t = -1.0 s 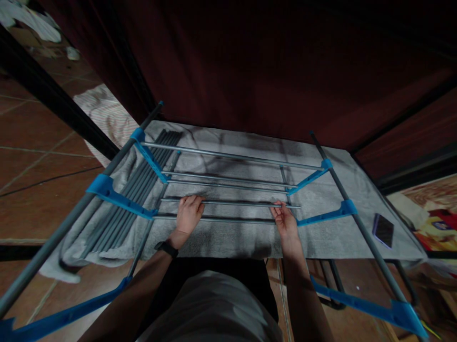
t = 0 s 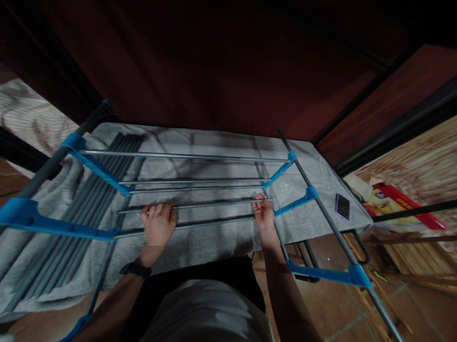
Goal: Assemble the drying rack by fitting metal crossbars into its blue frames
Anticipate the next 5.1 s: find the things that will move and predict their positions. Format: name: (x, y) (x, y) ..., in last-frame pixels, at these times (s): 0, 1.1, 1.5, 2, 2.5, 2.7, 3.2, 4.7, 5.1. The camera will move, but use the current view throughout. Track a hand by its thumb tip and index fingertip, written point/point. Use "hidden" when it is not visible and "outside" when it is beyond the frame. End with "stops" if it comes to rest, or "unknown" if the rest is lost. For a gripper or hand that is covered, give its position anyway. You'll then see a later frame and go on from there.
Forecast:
gray metal crossbar: (206, 203) (210, 204) (210, 203) (210, 203) (207, 203) (207, 203) (212, 198) (216, 200) (216, 201)
left hand: (173, 212)/(175, 207) (181, 211)/(181, 208) (182, 211)/(181, 208) (182, 212)/(182, 208) (182, 211)/(181, 208) (182, 211)/(181, 207) (177, 210)/(177, 209) (134, 204)/(149, 200) (135, 202)/(146, 198)
right hand: (264, 199)/(265, 198) (262, 199)/(262, 199) (257, 200)/(259, 199) (251, 200)/(254, 200) (238, 200)/(241, 200) (237, 200)/(240, 199) (242, 199)/(246, 200) stops

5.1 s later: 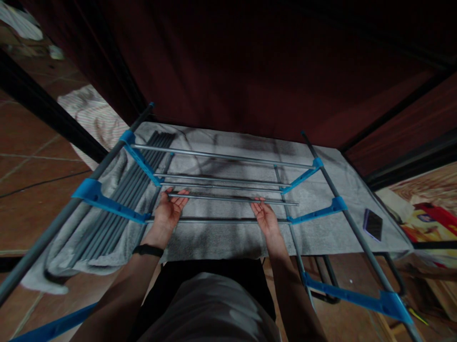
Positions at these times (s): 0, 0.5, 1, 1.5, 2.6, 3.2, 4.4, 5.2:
gray metal crossbar: (234, 199) (232, 199) (230, 198) (227, 199) (224, 200) (221, 199) stops
left hand: (165, 192)/(174, 190) (172, 193)/(177, 192) (184, 194)/(186, 192) (211, 200)/(211, 197) (215, 202)/(211, 201) (214, 200)/(211, 201) (216, 202)/(213, 199) (215, 198)/(213, 202)

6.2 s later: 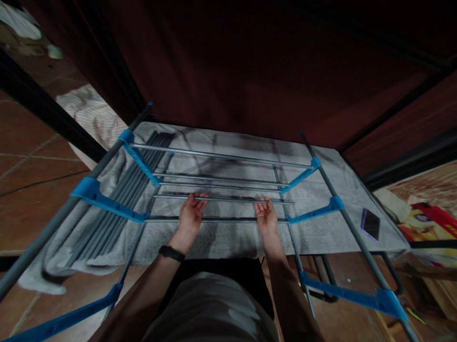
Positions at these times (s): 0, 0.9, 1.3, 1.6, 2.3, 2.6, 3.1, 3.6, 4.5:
gray metal crossbar: (226, 199) (226, 200) (225, 200) (223, 200) (212, 200) stops
left hand: (192, 195)/(196, 196) (153, 193)/(158, 195) (157, 193)/(163, 195) (178, 194)/(181, 195) (195, 195)/(193, 199) (194, 196)/(190, 199) (211, 201)/(207, 200) (214, 202)/(210, 201) (211, 199)/(205, 207)

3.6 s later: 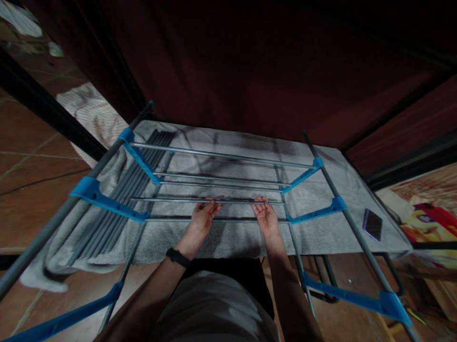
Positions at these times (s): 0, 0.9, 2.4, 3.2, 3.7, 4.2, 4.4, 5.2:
gray metal crossbar: (211, 200) (210, 200) (216, 202) (220, 201) (224, 201) (228, 200) (229, 200) (233, 200)
left hand: (215, 201)/(211, 200) (212, 198)/(206, 206) (207, 200)/(206, 203) (216, 202)/(212, 204) (210, 201)/(211, 202) (200, 199)/(205, 199) stops

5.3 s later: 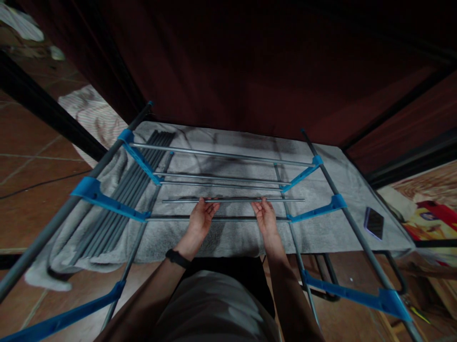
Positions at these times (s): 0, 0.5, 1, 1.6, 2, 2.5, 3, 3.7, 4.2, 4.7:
gray metal crossbar: (234, 199) (235, 201) (235, 201) (233, 201) (233, 202) (235, 201) (236, 200) (220, 199) (218, 198) (207, 188)
left hand: (202, 199)/(207, 200) (202, 199)/(207, 200) (203, 199)/(207, 199) (206, 200)/(208, 200) (207, 201)/(208, 200) (191, 199)/(196, 199) (171, 199)/(174, 197) (175, 196)/(174, 195) (215, 196)/(211, 197) (232, 192)/(229, 191)

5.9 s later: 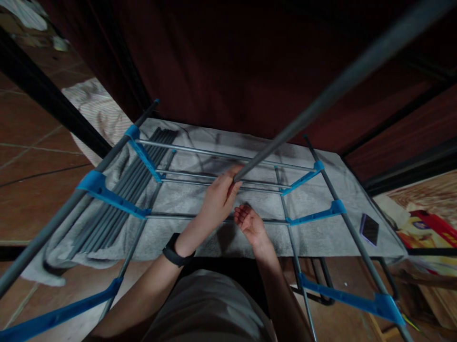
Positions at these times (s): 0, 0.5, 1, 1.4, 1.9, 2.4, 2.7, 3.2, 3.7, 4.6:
gray metal crossbar: (251, 164) (272, 194) (243, 200) (219, 200) (218, 203) (228, 204) (221, 201) (227, 201) stops
left hand: (240, 184)/(244, 172) (251, 201)/(259, 190) (233, 204)/(242, 196) (221, 205)/(229, 198) (216, 208)/(225, 202) (213, 208)/(222, 203) (205, 205)/(214, 201) (202, 203)/(204, 199) (199, 201)/(201, 198) (185, 197)/(183, 195)
right hand: (243, 209)/(243, 207) (254, 205)/(256, 204) (263, 205)/(263, 203) (259, 208)/(260, 201) (258, 207)/(260, 205) (265, 206)/(267, 205) (270, 205)/(272, 204) (279, 204)/(280, 204) stops

